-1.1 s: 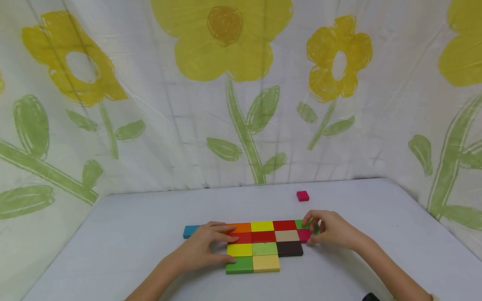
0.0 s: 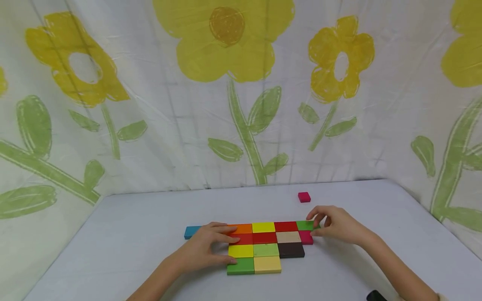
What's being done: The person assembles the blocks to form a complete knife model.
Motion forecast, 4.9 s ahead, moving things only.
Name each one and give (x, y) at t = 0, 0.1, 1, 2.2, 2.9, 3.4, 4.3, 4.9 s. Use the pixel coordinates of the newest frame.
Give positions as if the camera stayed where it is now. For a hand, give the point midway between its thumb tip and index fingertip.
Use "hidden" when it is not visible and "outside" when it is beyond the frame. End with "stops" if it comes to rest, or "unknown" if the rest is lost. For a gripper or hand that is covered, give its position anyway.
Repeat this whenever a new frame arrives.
small magenta square block: (304, 197) (304, 197) (304, 197) (305, 199) (303, 203) (300, 211) (295, 234) (287, 250)
right hand: (307, 229) (307, 225) (303, 199) (304, 200) (301, 205) (299, 214) (292, 238) (285, 252)

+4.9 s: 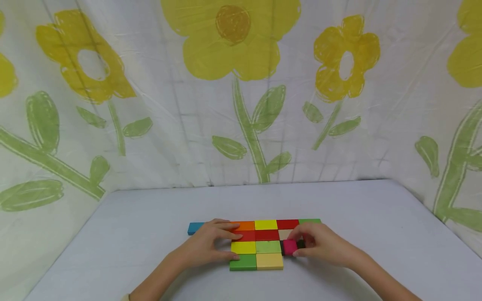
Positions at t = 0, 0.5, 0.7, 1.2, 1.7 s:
small magenta square block: (290, 247) (290, 256) (289, 258) stops
right hand: (288, 250) (287, 259) stops

